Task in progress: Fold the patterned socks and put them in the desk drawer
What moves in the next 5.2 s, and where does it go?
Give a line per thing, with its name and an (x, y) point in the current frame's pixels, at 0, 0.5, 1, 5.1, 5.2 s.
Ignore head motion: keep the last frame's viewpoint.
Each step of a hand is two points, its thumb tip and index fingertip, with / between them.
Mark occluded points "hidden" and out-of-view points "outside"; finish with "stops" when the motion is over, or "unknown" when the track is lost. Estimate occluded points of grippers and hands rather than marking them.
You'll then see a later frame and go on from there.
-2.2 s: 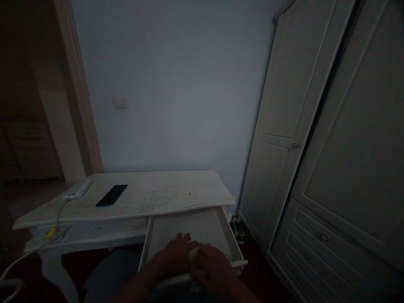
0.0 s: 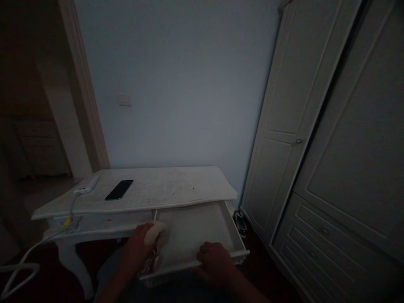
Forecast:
beige patterned sock bundle: (155, 241) (175, 280) hidden (175, 266) (175, 265)
left hand: (156, 236)/(155, 227) (167, 295)/(184, 280) (215, 277)/(212, 240) (147, 242)/(154, 245) (153, 245)/(156, 249)
right hand: (191, 273)/(201, 263) (193, 272)/(200, 262) (200, 270)/(204, 232) (143, 287)/(136, 294) (141, 294)/(137, 298)

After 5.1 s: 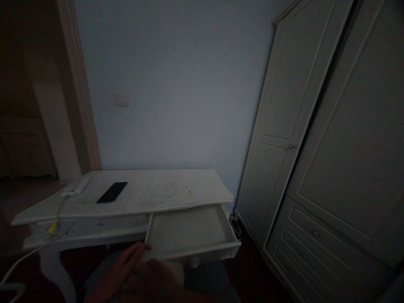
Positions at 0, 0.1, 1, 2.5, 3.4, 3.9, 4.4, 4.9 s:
beige patterned sock bundle: (169, 273) (170, 272) (165, 268) (175, 244) (174, 244) (195, 247) (201, 231) (180, 229)
left hand: (141, 248)/(148, 251) (147, 251)/(150, 255) (160, 249)/(156, 257) (172, 285)/(178, 266) (173, 286)/(176, 269) (175, 283)/(171, 278) stops
right hand: (135, 297)/outside outside (175, 286)/(171, 276) (173, 267)/(165, 256) (161, 263)/(153, 249) (194, 267)/(180, 258) (196, 239)/(190, 229) (165, 235)/(165, 221)

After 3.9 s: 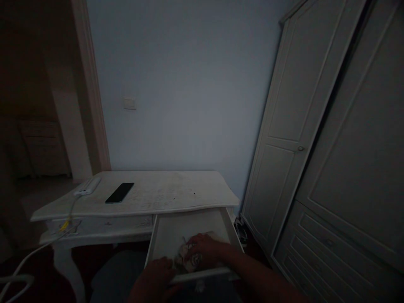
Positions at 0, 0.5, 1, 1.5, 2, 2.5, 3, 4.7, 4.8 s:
beige patterned sock bundle: (199, 251) (205, 234) (184, 231) (191, 253) (199, 228) (201, 250) hidden hidden (202, 248)
left hand: (179, 286)/(175, 281) (177, 287)/(173, 279) (178, 286)/(174, 280) (179, 287)/(180, 270) (177, 286)/(174, 280) (177, 285)/(177, 278) (176, 286)/(175, 280) (175, 283)/(180, 264) (175, 284)/(176, 268)
right hand: (198, 271)/(184, 260) (200, 243)/(194, 231) (170, 237)/(169, 222) (189, 270)/(177, 263) (183, 231)/(180, 221) (196, 267)/(185, 254) unknown

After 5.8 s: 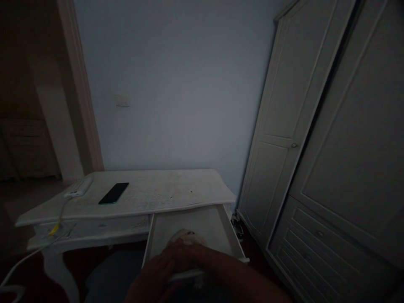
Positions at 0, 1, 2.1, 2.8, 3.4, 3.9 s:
beige patterned sock bundle: (185, 242) (176, 232) (213, 241) (183, 248) (190, 245) (178, 243)
left hand: (177, 279)/(179, 262) (173, 283)/(175, 265) (172, 283)/(174, 267) (172, 285)/(177, 267) (172, 284)/(175, 268) (176, 285)/(177, 268)
right hand: (166, 271)/(162, 268) (162, 236)/(161, 232) (203, 243)/(206, 230) (182, 268)/(172, 251) (194, 264)/(180, 231) (183, 270)/(171, 237)

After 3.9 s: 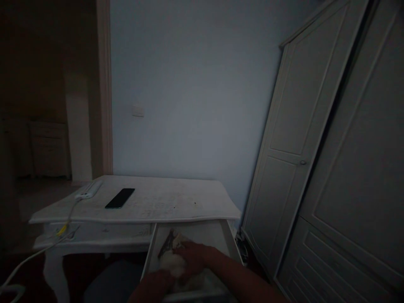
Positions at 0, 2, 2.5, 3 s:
beige patterned sock bundle: (177, 258) (201, 259) (176, 251) (185, 259)
left hand: outside/(174, 287) (168, 277)/(167, 285) stops
right hand: (181, 290)/(171, 250) (203, 273)/(197, 247) (172, 263)/(174, 234) (185, 282)/(181, 255)

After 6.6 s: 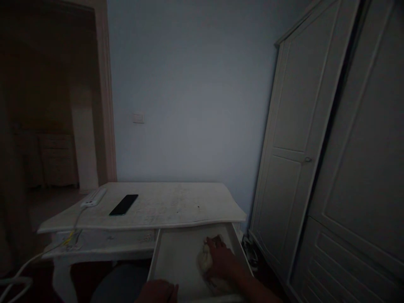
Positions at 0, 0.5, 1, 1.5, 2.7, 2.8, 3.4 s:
beige patterned sock bundle: (211, 263) (172, 267) (177, 262) (182, 258) (171, 269) (181, 276) (212, 258)
right hand: (208, 284)/(206, 239) (166, 282)/(161, 261) unknown

